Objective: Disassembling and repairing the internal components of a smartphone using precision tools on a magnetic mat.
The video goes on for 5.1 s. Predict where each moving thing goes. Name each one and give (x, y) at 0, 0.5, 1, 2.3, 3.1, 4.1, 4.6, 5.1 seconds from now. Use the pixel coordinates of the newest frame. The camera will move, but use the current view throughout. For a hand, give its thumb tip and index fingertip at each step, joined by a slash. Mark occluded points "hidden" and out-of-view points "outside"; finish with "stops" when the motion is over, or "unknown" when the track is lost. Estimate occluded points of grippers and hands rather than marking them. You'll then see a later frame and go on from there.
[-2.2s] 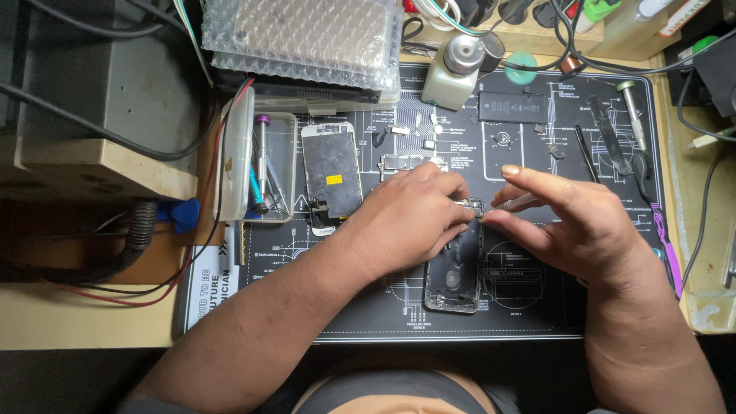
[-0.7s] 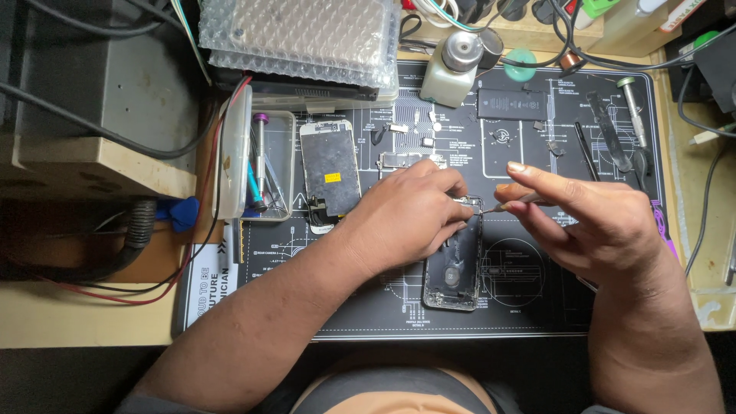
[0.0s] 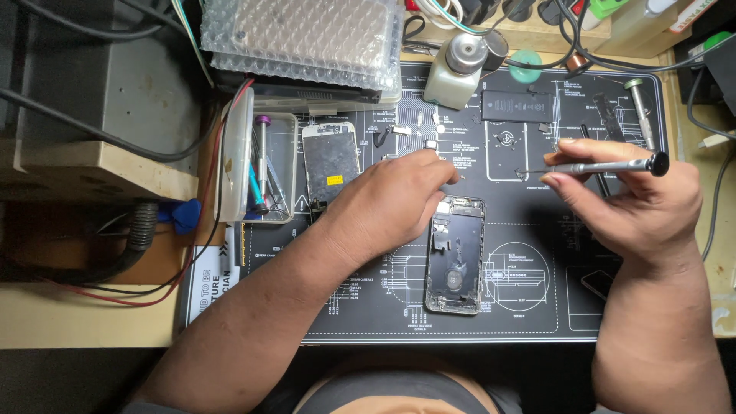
silver screwdriver with black cap: (598, 168) (612, 151) (591, 166) (493, 220) (492, 215) (618, 144) (575, 172) (595, 169)
left hand: (436, 195)/(452, 182) (442, 214)/(440, 216) (443, 224)/(430, 223) (417, 231)/(436, 233) (417, 228)/(437, 234) (448, 251)/(459, 222) (443, 255)/(459, 221) (441, 254)/(456, 222)
right hand: (548, 180)/(569, 147) (567, 161)/(582, 145) (547, 174)/(545, 164) (507, 223)/(470, 215) (486, 221)/(472, 215) (581, 134)/(565, 133) (534, 186)/(528, 182) (544, 176)/(540, 174)

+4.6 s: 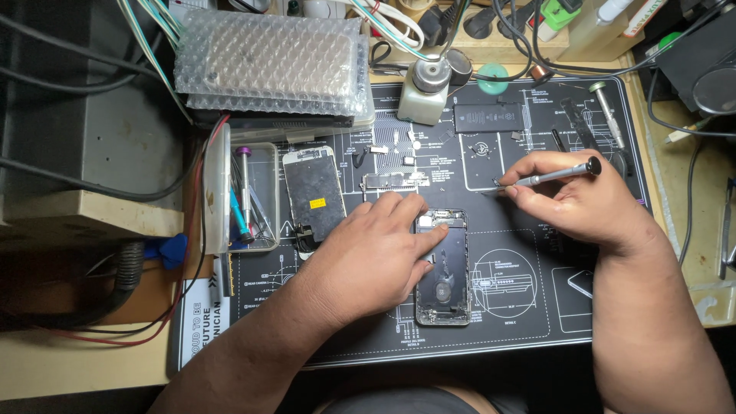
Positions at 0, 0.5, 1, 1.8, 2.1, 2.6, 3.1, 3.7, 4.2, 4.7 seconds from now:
silver screwdriver with black cap: (547, 177) (564, 173) (497, 188) (489, 189) (489, 190) (490, 191) (489, 192) (504, 186) (508, 179) (520, 180)
left hand: (428, 269)/(440, 234) (427, 268)/(438, 235) (427, 265)/(444, 231) (426, 273)/(439, 234) (426, 273)/(438, 234) (425, 273)/(437, 233) (423, 272)/(435, 235) (436, 226)/(433, 213) (441, 218)/(432, 222) (446, 215)/(442, 217)
right hand: (510, 194)/(505, 190) (518, 183)/(515, 182) (466, 201)/(470, 204) (459, 203)/(462, 205) (459, 204)/(465, 207) (461, 206)/(459, 207) (462, 207)/(460, 207) (466, 194)/(462, 198) (487, 187)/(473, 187) (496, 188)/(483, 187)

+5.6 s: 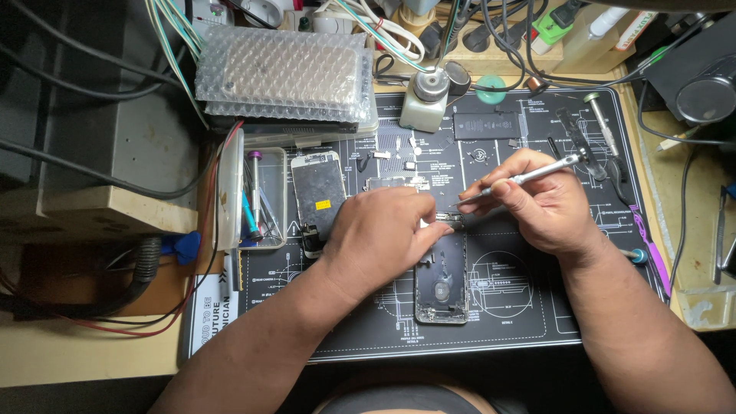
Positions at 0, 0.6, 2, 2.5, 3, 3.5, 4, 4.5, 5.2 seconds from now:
silver screwdriver with black cap: (519, 181) (488, 198) (500, 189) (500, 193) (484, 197) (519, 214) (518, 231) (503, 224) (486, 209)
left hand: (440, 225)/(428, 221) (422, 257)/(437, 237) (426, 248)/(438, 233) (413, 220)/(410, 219) (422, 248)/(422, 249) (423, 233)/(407, 234) (414, 237)/(401, 236) (436, 244)/(414, 243) (428, 245)/(417, 244)
right hand: (491, 185)/(483, 187) (448, 207)/(456, 214) (457, 192)/(465, 206) (457, 200)/(458, 209) (451, 203)/(453, 208) (500, 237)/(541, 238) (510, 257)/(547, 248) (496, 247)/(537, 239) (477, 250)/(451, 230)

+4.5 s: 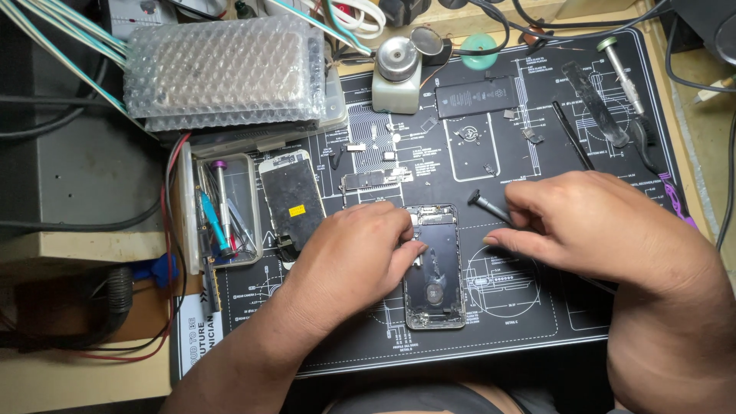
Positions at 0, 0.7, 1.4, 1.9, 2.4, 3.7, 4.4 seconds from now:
silver screwdriver with black cap: (501, 214) (479, 199) stops
left hand: (421, 247)/(397, 247) (414, 247)/(402, 247) (411, 246)/(402, 244) (418, 255)/(402, 238) (420, 259)/(426, 253) (414, 247)/(416, 261) (434, 246)/(422, 250)
right hand: (491, 243)/(540, 230) (468, 250)/(438, 228) (461, 250)/(442, 230) (462, 250)/(441, 231) (463, 251)/(449, 243) (463, 253)/(447, 239) (462, 250)/(447, 237)

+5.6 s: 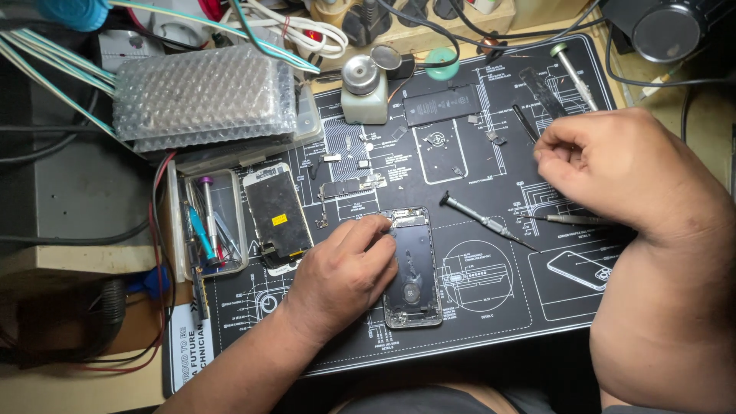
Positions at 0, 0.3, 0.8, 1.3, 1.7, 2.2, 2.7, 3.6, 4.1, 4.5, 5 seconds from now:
silver screwdriver with black cap: (485, 222) (485, 222) (485, 222) (485, 222) (485, 222) (485, 222) (485, 222) (485, 222) (485, 222) (455, 217) (409, 189)
black tweezers: (529, 129) (528, 130) (511, 131) (439, 183) (418, 197) (408, 211) (418, 199) (549, 116) (538, 123) (515, 157) (515, 157)
left hand: (386, 245)/(379, 255) (382, 252)/(369, 260) (383, 249)/(372, 260) (386, 247)/(374, 257) (386, 251)/(374, 257) (386, 249)/(372, 259) (388, 250)/(375, 258) (408, 258)/(404, 235) (405, 260)/(398, 241) (407, 263)/(396, 242) (412, 269)/(403, 233)
right hand: (553, 160)/(552, 171) (541, 156)/(553, 132) (532, 168)/(517, 131) (426, 203)/(423, 203) (408, 217)/(406, 211) (402, 226)/(399, 221) (407, 216)/(409, 214) (552, 147)/(581, 149) (550, 151)/(579, 141) (480, 230)/(504, 223) (442, 189)/(428, 165)

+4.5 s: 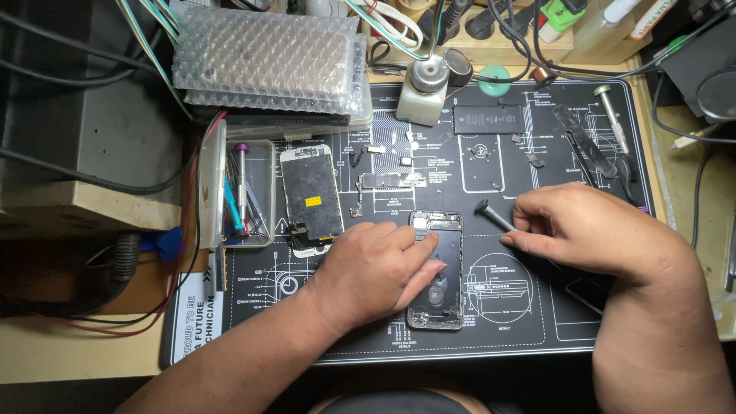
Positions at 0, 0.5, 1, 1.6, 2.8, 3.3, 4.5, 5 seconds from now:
silver screwdriver with black cap: (506, 227) (495, 190) (482, 199) (484, 199) (483, 198) (476, 222) (443, 218) (438, 222)
right hand: (507, 243)/(530, 240) (490, 198)/(477, 171) (461, 217)/(456, 210) (459, 212)/(471, 214) (453, 211)/(461, 215) (453, 238)/(444, 224) (458, 214)/(458, 195) (444, 243)/(448, 204)

